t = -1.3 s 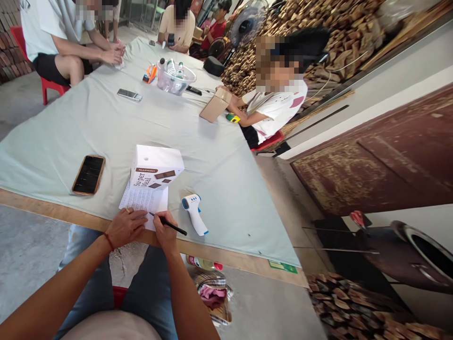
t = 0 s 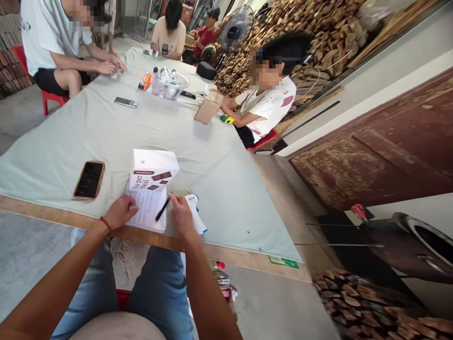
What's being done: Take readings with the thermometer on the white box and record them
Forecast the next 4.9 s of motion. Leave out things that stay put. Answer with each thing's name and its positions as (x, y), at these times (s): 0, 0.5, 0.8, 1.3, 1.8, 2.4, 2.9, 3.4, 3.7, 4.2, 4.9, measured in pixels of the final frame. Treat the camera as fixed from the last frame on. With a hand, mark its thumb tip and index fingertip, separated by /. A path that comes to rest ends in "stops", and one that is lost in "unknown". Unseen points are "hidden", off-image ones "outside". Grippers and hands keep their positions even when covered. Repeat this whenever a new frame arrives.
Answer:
black pen: (163, 209) (166, 208) (166, 208) (166, 208) (166, 208) (166, 208) (166, 208) (166, 208) (166, 208) (173, 216) (166, 222)
white and blue infrared thermometer: (195, 212) (192, 201) (163, 193) (156, 192) (155, 190) (156, 191) (173, 195) (191, 205) (196, 208) stops
left hand: (136, 208)/(134, 207) (138, 182)/(135, 170) (133, 171)/(132, 167) (135, 171)/(132, 169) (135, 171)/(131, 169) (135, 172)/(131, 169) (136, 176)/(133, 172) unknown
right hand: (177, 206)/(170, 194) (185, 205)/(188, 204) (156, 197)/(158, 205) (148, 193)/(150, 203) (148, 194)/(148, 199) (148, 194)/(148, 201) (168, 200)/(168, 195) (189, 211)/(195, 204) (175, 205)/(178, 199) (177, 210)/(174, 201) (157, 215)/(156, 216)

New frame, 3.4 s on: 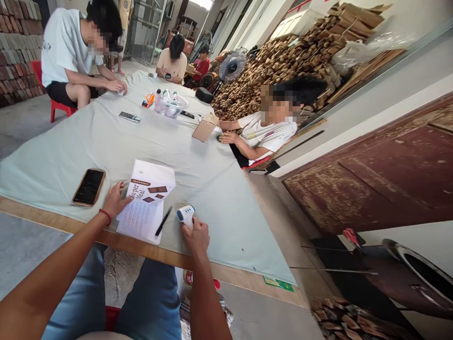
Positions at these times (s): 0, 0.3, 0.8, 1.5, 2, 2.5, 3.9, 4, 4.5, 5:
black pen: (163, 221) (163, 221) (169, 224) (163, 228) (186, 221) (188, 223) (185, 222) (186, 222) (186, 222) (189, 222)
right hand: (185, 224)/(191, 217) (172, 216)/(174, 211) (173, 222)/(171, 212) (153, 226)/(152, 226) (153, 221)/(152, 222) (153, 221)/(149, 222) (152, 222)/(149, 224) (152, 222)/(149, 224) (152, 223)/(150, 225) (155, 223)/(152, 226)

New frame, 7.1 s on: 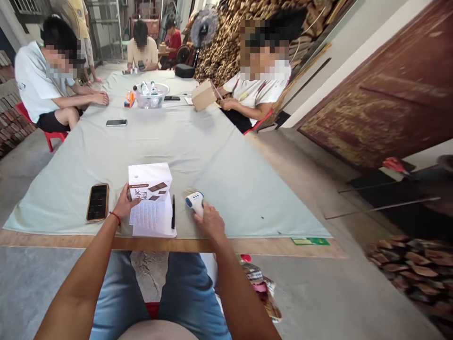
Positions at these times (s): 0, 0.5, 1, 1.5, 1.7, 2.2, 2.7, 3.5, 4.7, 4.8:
black pen: (173, 212) (173, 212) (173, 212) (173, 212) (173, 212) (173, 212) (173, 212) (173, 212) (172, 232) (171, 231)
white and blue infrared thermometer: (197, 205) (165, 186) (157, 183) (158, 181) (158, 182) (157, 182) (193, 196) (202, 205) (204, 213) (204, 213)
right hand: (196, 215)/(202, 205) (160, 193)/(162, 200) (151, 186)/(153, 193) (151, 185)/(153, 192) (151, 186)/(153, 192) (150, 186)/(152, 192) (187, 201)/(187, 205) (197, 211)/(200, 203) (167, 227)/(166, 227) (166, 228)/(166, 229)

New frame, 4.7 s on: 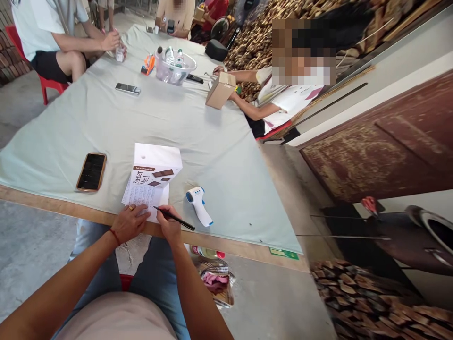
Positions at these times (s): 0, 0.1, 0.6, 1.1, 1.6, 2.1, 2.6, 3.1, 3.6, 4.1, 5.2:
black pen: (175, 218) (173, 218) (170, 217) (169, 216) (170, 216) (171, 216) (171, 216) (171, 216) (174, 202) (164, 200) (164, 200)
white and blue infrared thermometer: (199, 205) (199, 205) (199, 205) (199, 205) (199, 205) (199, 205) (199, 205) (199, 205) (199, 205) (196, 199) (160, 170)
white Super Meal box: (156, 165) (156, 165) (156, 165) (156, 165) (156, 165) (156, 165) (156, 165) (156, 165) (156, 165) (154, 164) (149, 158)
left hand: (144, 219)/(150, 214) (144, 219)/(151, 214) (144, 219)/(151, 214) (144, 220)/(151, 214) (144, 220)/(151, 214) (144, 220)/(151, 214) (144, 219)/(151, 213) (144, 219)/(151, 213) (133, 194)/(131, 189) (135, 180)/(133, 164) (132, 174)/(131, 164)
right hand: (158, 210)/(157, 209) (157, 211)/(157, 212) (155, 211)/(154, 212) (154, 210)/(153, 212) (155, 211)/(154, 212) (156, 211)/(154, 213) (156, 211)/(155, 214) (158, 211)/(157, 214) (177, 197)/(170, 183) (192, 205)/(201, 199) (153, 174)/(153, 185)

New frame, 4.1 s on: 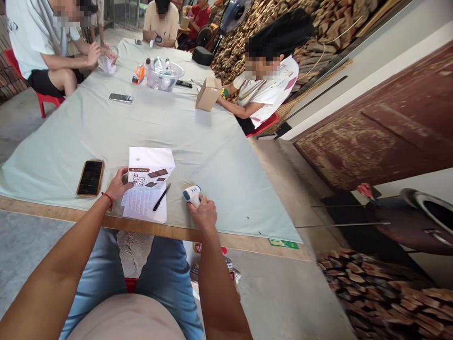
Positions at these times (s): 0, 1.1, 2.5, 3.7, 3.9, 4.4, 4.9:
black pen: (162, 197) (162, 197) (162, 197) (159, 199) (154, 201) (156, 212) (160, 215)
white and blue infrared thermometer: (193, 197) (156, 172) (173, 181) (194, 205) stops
left hand: (133, 184)/(131, 169) (131, 178)/(129, 169) (133, 179)/(130, 171) (139, 199)/(130, 177) (140, 209)/(127, 181) (144, 213)/(129, 182) (144, 212)/(129, 183)
right hand: (190, 204)/(199, 197) (149, 176)/(151, 186) (167, 187)/(167, 191) (169, 195)/(162, 190) (170, 200)/(165, 199) (155, 208)/(154, 207) (154, 213)/(154, 215)

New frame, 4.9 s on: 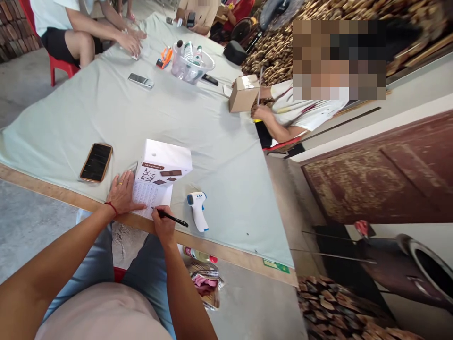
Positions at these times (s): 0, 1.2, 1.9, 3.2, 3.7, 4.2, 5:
black pen: (171, 218) (170, 217) (171, 218) (172, 218) (175, 225) (184, 220) (174, 218)
right hand: (155, 209)/(155, 211) (155, 209)/(154, 212) (155, 210)/(155, 212) (157, 209)/(156, 211) (165, 208)/(163, 207) (170, 206)/(168, 201) (158, 210)/(156, 212)

